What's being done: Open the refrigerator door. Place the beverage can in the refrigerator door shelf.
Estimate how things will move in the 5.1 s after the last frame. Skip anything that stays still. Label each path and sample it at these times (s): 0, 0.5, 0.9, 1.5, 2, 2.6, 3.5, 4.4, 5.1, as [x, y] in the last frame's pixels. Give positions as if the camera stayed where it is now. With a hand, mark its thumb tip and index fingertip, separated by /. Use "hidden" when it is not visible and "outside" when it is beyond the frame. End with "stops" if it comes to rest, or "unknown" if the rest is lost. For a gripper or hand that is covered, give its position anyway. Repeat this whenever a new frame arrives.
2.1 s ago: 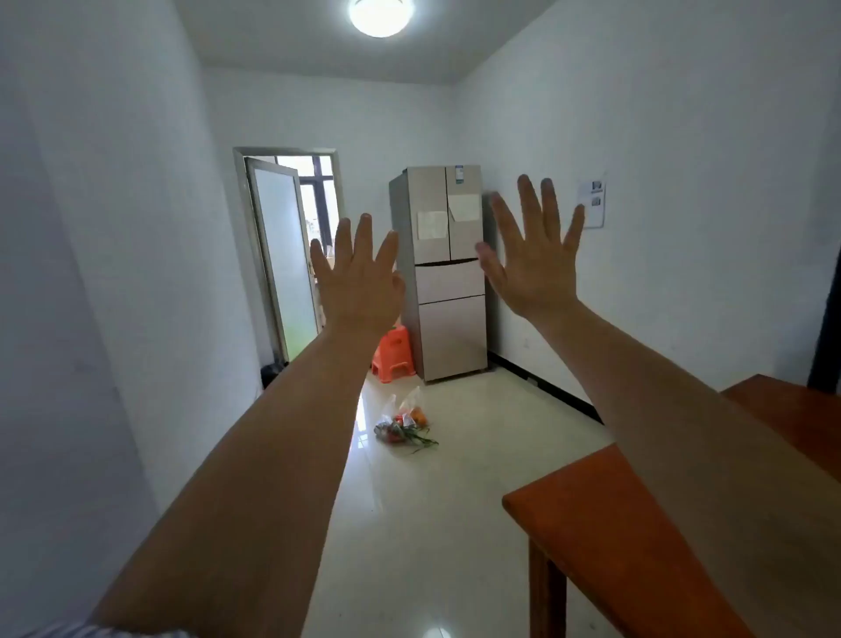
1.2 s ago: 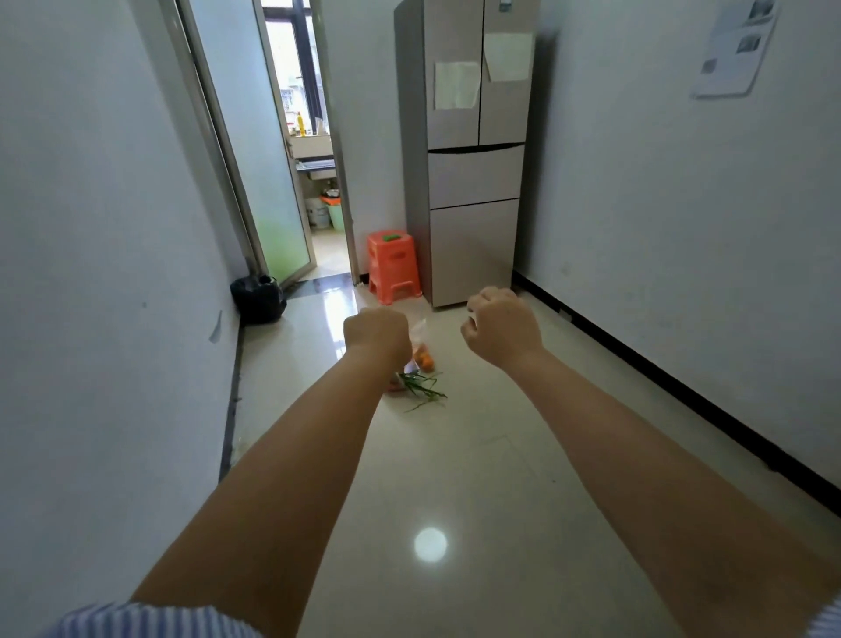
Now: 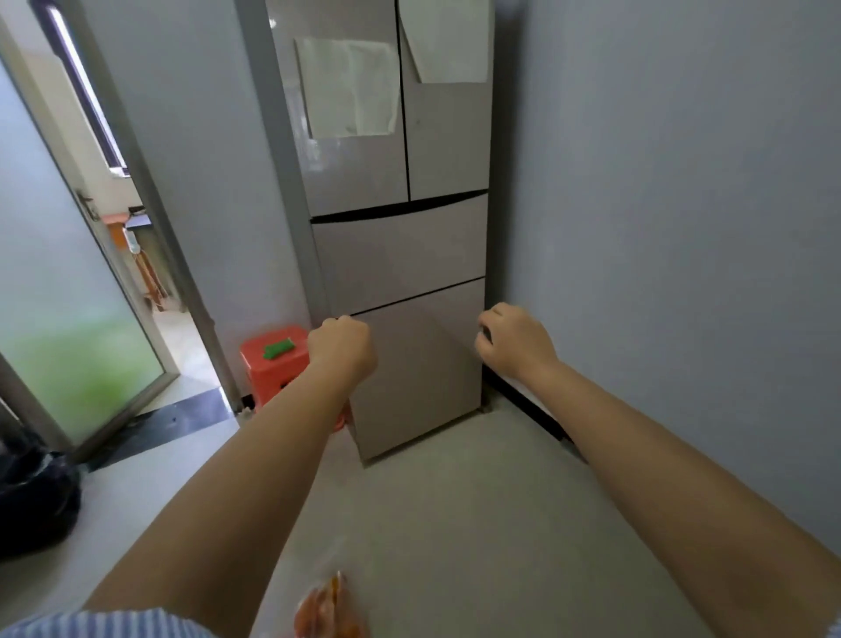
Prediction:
left upper refrigerator door: [344, 105] [344, 105] [344, 105] [331, 125] [311, 122] [240, 132] stops
right upper refrigerator door: [447, 99] [447, 99] [447, 99] [466, 107] [518, 111] [502, 108] stops
left hand: [357, 344]/[353, 342] [397, 239]/[393, 240] [402, 204]/[398, 214] [395, 193]/[398, 200] [395, 211]/[371, 226] [379, 231]/[363, 227] [225, 582]/[219, 594] outside outside
right hand: [483, 328]/[486, 323] [462, 221]/[464, 222] [426, 196]/[423, 205] [429, 190]/[424, 197] [503, 194]/[499, 201] [435, 206]/[424, 205] [273, 516]/[279, 521] outside outside

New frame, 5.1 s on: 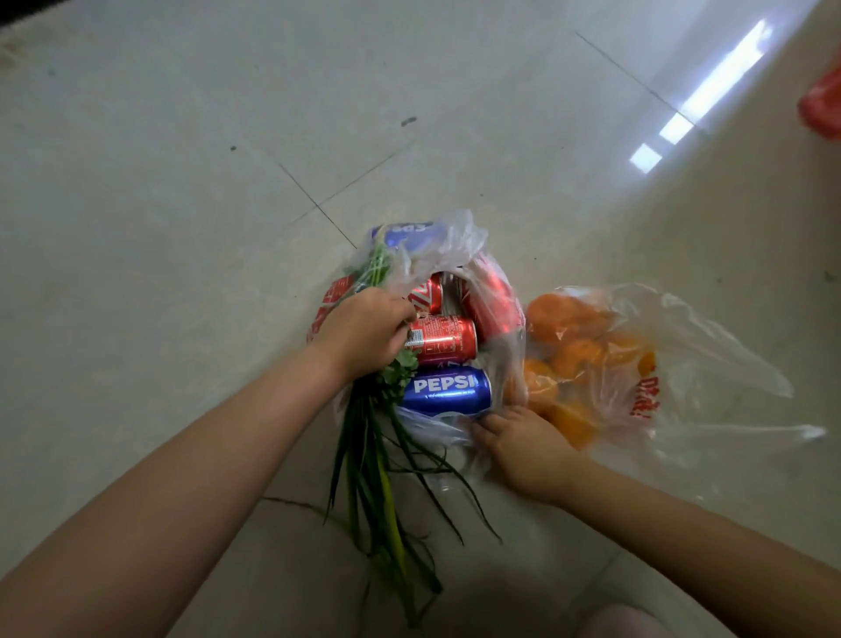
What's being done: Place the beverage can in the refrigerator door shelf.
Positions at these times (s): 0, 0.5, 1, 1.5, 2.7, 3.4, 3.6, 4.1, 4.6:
blue Pepsi can: [447, 391] [447, 391] [434, 411] [444, 411] hidden hidden hidden hidden hidden
right hand: [476, 447]/[456, 418] [458, 417]/[462, 371] [447, 414]/[457, 369] [451, 441]/[468, 383] unknown

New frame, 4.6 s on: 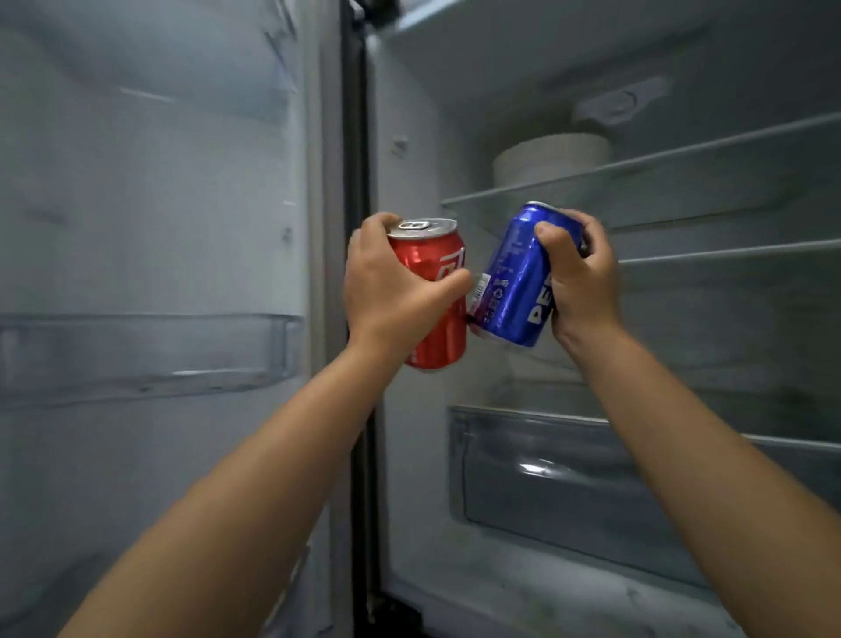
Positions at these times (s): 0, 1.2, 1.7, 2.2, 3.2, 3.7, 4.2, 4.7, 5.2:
red cola can: [430, 293] [112, 290] [55, 294] stops
blue Pepsi can: [526, 274] [202, 292] hidden hidden hidden hidden hidden hidden hidden
left hand: [458, 268]/[398, 216] [69, 246]/[78, 251] unknown
right hand: [537, 227]/[545, 214] [193, 245]/[203, 279] outside unknown

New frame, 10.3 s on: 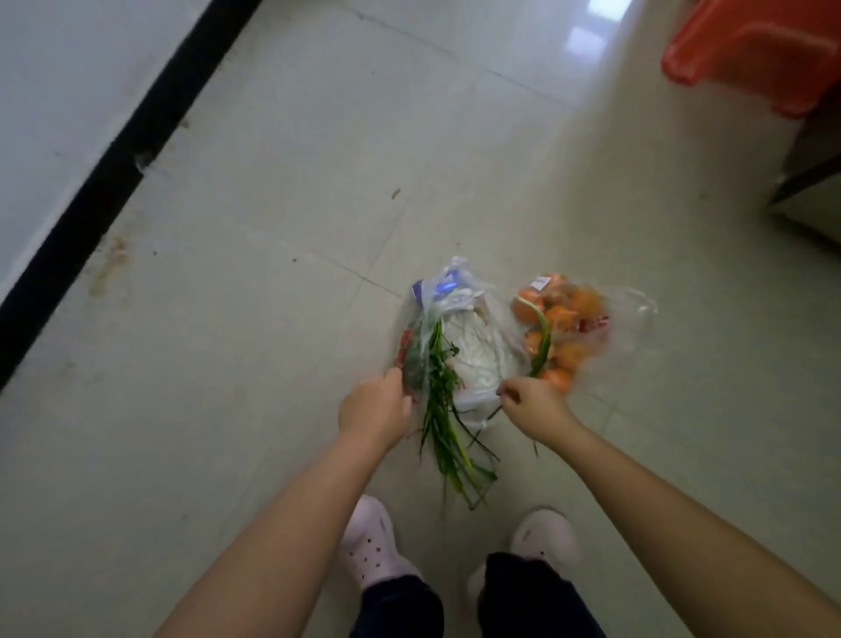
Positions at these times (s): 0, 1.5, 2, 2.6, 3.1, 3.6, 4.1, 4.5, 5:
red cola can: hidden [446, 376] [421, 361] [481, 354] [474, 332] [510, 336] [518, 348] [560, 369] hidden
blue Pepsi can: [439, 285] [439, 285] [439, 285] [439, 285] [445, 283] [458, 312] [460, 327] [480, 362] hidden
clear plastic grocery bag with red print: [457, 349] [448, 352] [447, 342] [435, 344] [454, 328] stops
bunch of green onions and cilantro: [444, 408] [496, 402] [487, 404] stops
left hand: [406, 391]/[394, 378] [449, 358]/[437, 362] [412, 336]/[415, 306] [437, 331]/[435, 335] [442, 295]/[439, 281] [448, 329]/[469, 286] [474, 328]/[469, 327] [491, 366]/[486, 353] unknown
right hand: [505, 393]/[498, 397] [488, 365]/[473, 353] [422, 364]/[418, 341] [469, 361]/[498, 327] [456, 337]/[482, 306] [492, 342]/[527, 314] [506, 352]/[531, 314] [537, 384]/[566, 331] unknown

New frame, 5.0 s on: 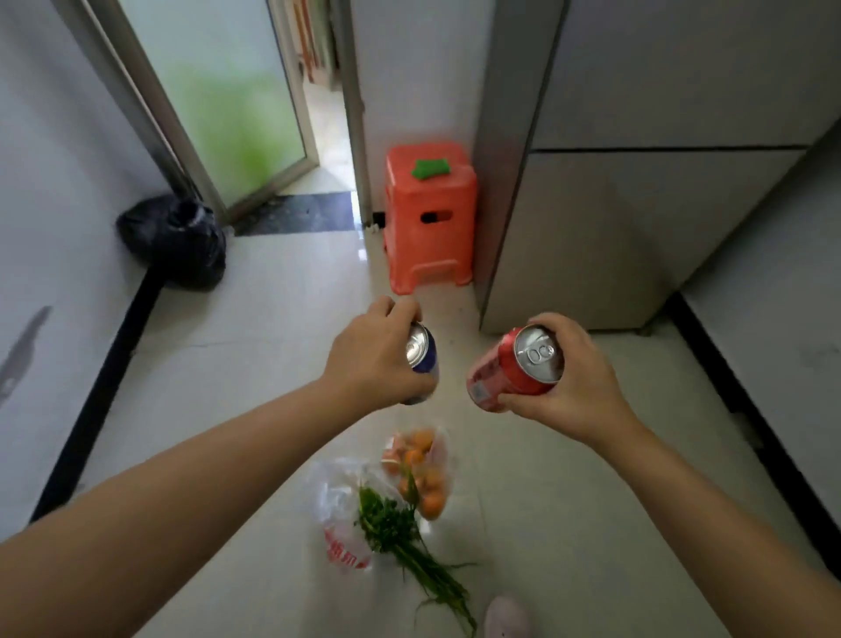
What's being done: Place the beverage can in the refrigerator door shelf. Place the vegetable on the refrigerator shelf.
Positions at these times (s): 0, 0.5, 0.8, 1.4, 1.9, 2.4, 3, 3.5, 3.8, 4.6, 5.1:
red cola can: [515, 368] hidden hidden hidden outside outside outside hidden hidden hidden hidden
blue Pepsi can: [419, 360] hidden hidden hidden outside outside outside hidden hidden hidden hidden

